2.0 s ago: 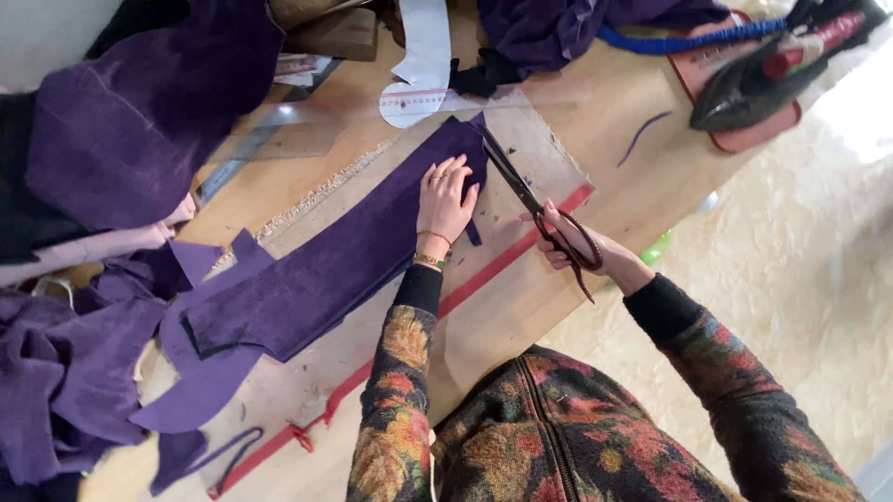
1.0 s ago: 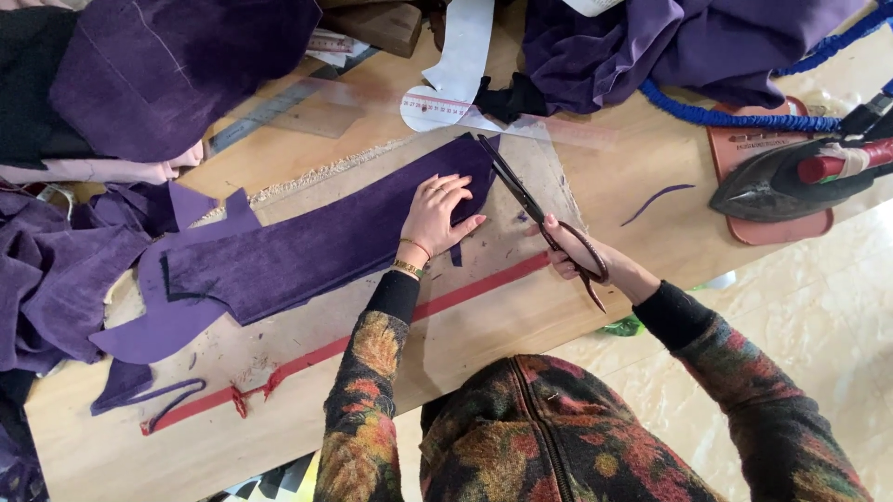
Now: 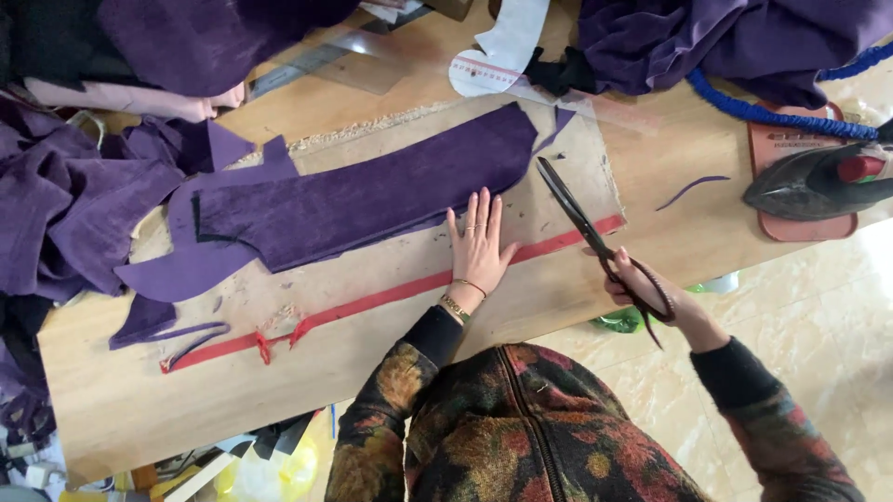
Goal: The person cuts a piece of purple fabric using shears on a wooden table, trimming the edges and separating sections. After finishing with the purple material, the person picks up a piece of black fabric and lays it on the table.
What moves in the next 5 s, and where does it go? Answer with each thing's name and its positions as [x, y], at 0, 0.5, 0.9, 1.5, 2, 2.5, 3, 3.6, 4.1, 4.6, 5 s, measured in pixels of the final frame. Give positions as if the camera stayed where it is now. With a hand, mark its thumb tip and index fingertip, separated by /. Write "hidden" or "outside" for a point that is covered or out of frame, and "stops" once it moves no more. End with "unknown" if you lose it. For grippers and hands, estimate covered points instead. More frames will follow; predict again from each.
large tailor's shears: [596, 241] [635, 223] [654, 161] [626, 95] [600, 91] [587, 87] [590, 87] [589, 87] [591, 91] [596, 94] [597, 105]
left hand: [519, 245]/[499, 198] [511, 237]/[505, 217] [530, 210]/[512, 187] [552, 192]/[525, 181] [550, 193]/[529, 181] [551, 192]/[536, 177] [552, 192]/[537, 179] [551, 192]/[537, 179] [550, 193]/[536, 179] [551, 193]/[529, 180] [550, 193]/[529, 186]
right hand: [616, 239]/[603, 271] [657, 239]/[637, 247] [689, 173]/[656, 161] [667, 87]/[623, 95] [637, 67]/[596, 87] [624, 61]/[586, 84] [623, 65]/[585, 87] [623, 65]/[585, 87] [622, 71]/[590, 87] [630, 77]/[597, 95] [632, 89]/[599, 108]

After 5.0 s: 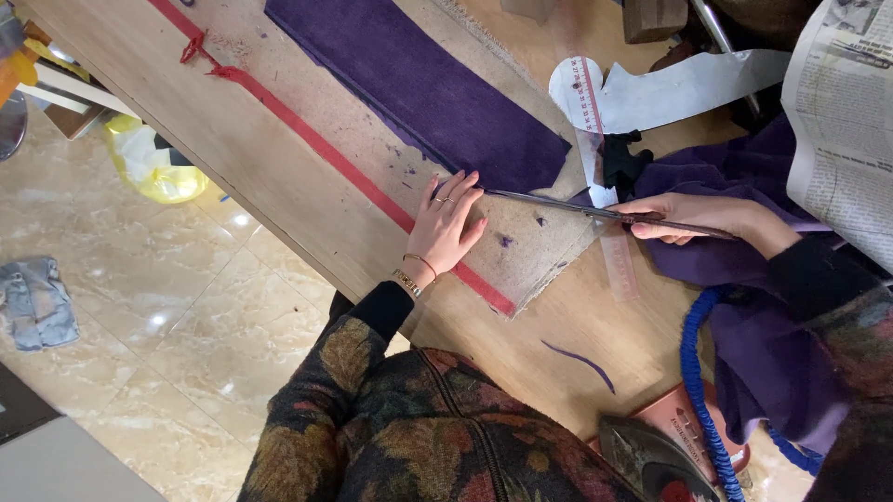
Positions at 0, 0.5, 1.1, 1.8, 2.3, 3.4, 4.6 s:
large tailor's shears: [600, 213] [593, 226] [575, 233] [573, 237] [556, 224] [533, 208] [503, 192]
left hand: [485, 218]/[482, 194] [487, 216]/[482, 189] [485, 213]/[479, 187] [471, 202]/[461, 181] [462, 192]/[455, 182] [471, 181]/[463, 182] [465, 188]/[458, 189]
right hand: [631, 234]/[600, 219] [612, 249]/[595, 227] [591, 250]/[572, 253] [591, 248]/[581, 263] [563, 227]/[557, 249] [540, 212]/[544, 228] [507, 175]/[535, 214]

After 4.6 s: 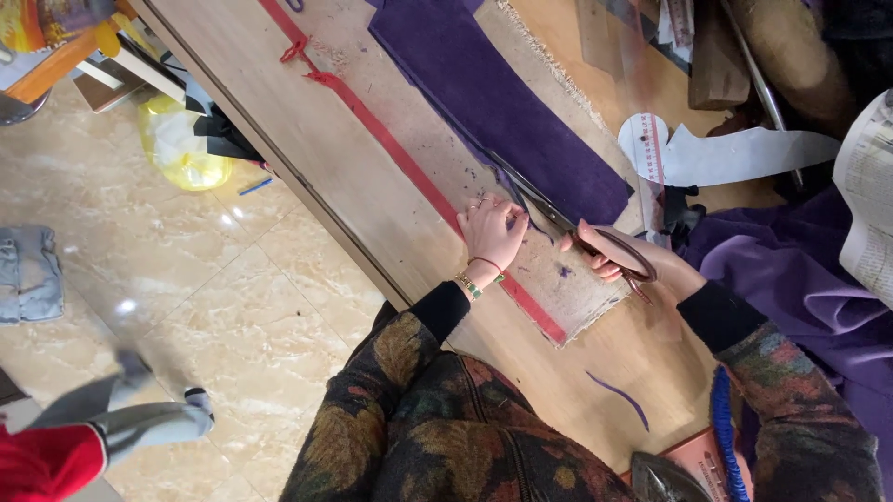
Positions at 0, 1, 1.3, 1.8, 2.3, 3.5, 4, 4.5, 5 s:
large tailor's shears: [568, 227] [542, 205] [543, 202] [536, 195] [520, 184] [496, 160] [486, 151] [483, 150] [458, 125]
long thin purple fabric strip: [508, 187] [495, 187] [485, 175] [484, 168] [484, 170] [479, 170] [483, 175] [487, 176] [479, 169]
left hand: [526, 218]/[518, 218] [520, 224]/[513, 222] [520, 203]/[509, 210] [468, 141]/[459, 145] [466, 144]/[458, 148] stops
right hand: [576, 212]/[596, 251] [547, 197]/[567, 236] [556, 199]/[551, 236] [551, 188]/[543, 227] [531, 189]/[515, 201] [503, 163]/[495, 173] [493, 137]/[488, 160] [494, 145]/[489, 164] [472, 119]/[486, 145]

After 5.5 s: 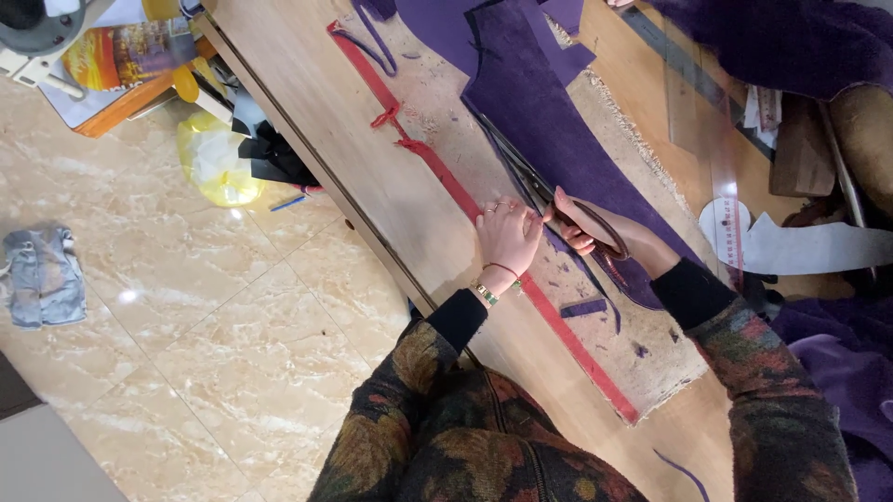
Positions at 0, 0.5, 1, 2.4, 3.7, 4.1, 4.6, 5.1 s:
large tailor's shears: [546, 197] [539, 196] [538, 186] [544, 258] [618, 398] [587, 358] [430, 195] [405, 135]
left hand: [541, 220]/[531, 222] [536, 209]/[526, 208] [491, 141]/[478, 139] [504, 212]/[492, 210] [606, 318]/[627, 286] [554, 274]/[572, 247] [454, 102]/[457, 92] [460, 97]/[456, 98]
right hand: [559, 188]/[572, 216] [557, 186]/[563, 218] [551, 179]/[541, 206] [566, 259]/[534, 303] [645, 429]/[588, 391] [607, 389]/[562, 349] [459, 211]/[400, 225] [424, 148]/[374, 167]

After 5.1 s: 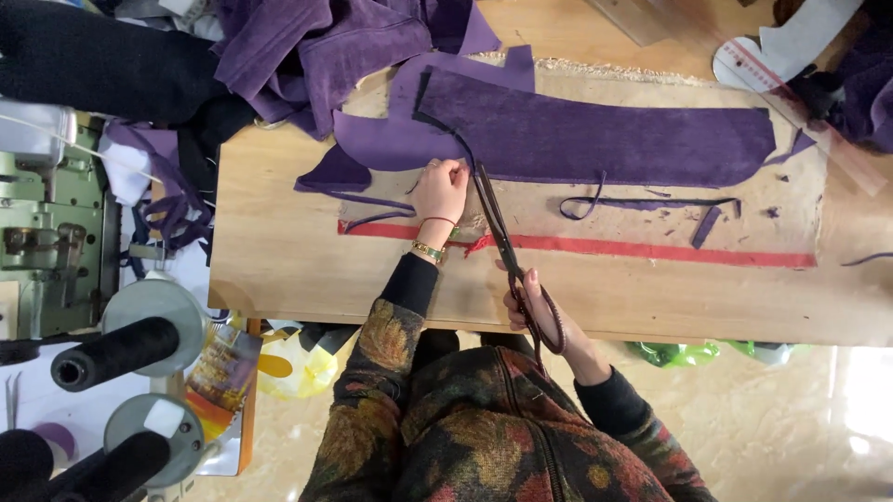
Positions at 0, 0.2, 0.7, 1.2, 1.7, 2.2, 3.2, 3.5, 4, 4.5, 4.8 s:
large tailor's shears: [508, 258] [507, 263] [494, 265] [480, 256] [477, 256] [483, 263] [517, 240] [510, 245] [500, 250] [498, 248] [508, 247]
right hand: [539, 256]/[507, 299] [524, 271]/[495, 296] [510, 267]/[478, 266] [483, 269]/[465, 271] [477, 267]/[463, 274] [490, 272]/[470, 284] [546, 230]/[507, 265] [533, 238]/[494, 259] [519, 248]/[487, 264] [512, 245]/[491, 279] [521, 236]/[501, 275]

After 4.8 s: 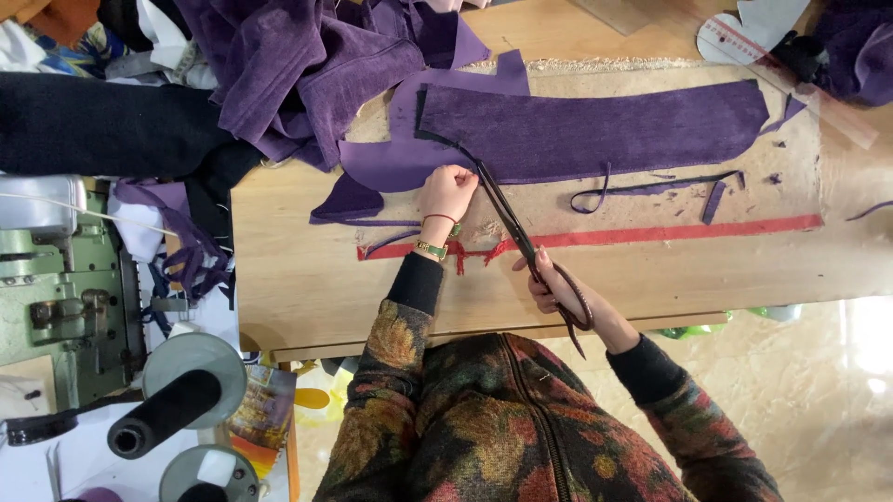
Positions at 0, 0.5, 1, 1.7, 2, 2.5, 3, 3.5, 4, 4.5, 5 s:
large tailor's shears: [527, 251] [533, 234] [558, 247] [555, 220] [551, 215] [547, 209] [546, 193] [552, 185] [543, 173] [543, 166] [535, 161]
left hand: [479, 179]/[475, 185] [479, 178]/[475, 182] [459, 140]/[451, 147] [475, 171]/[467, 169] stops
right hand: [540, 240]/[524, 279] [542, 230]/[534, 260] [584, 230]/[582, 288] [575, 211]/[559, 249] [572, 198]/[539, 231] [558, 203]/[545, 230] [561, 186]/[541, 214] [556, 174]/[563, 210] [550, 166]/[556, 197] [544, 153]/[542, 187] [540, 151]/[539, 177]

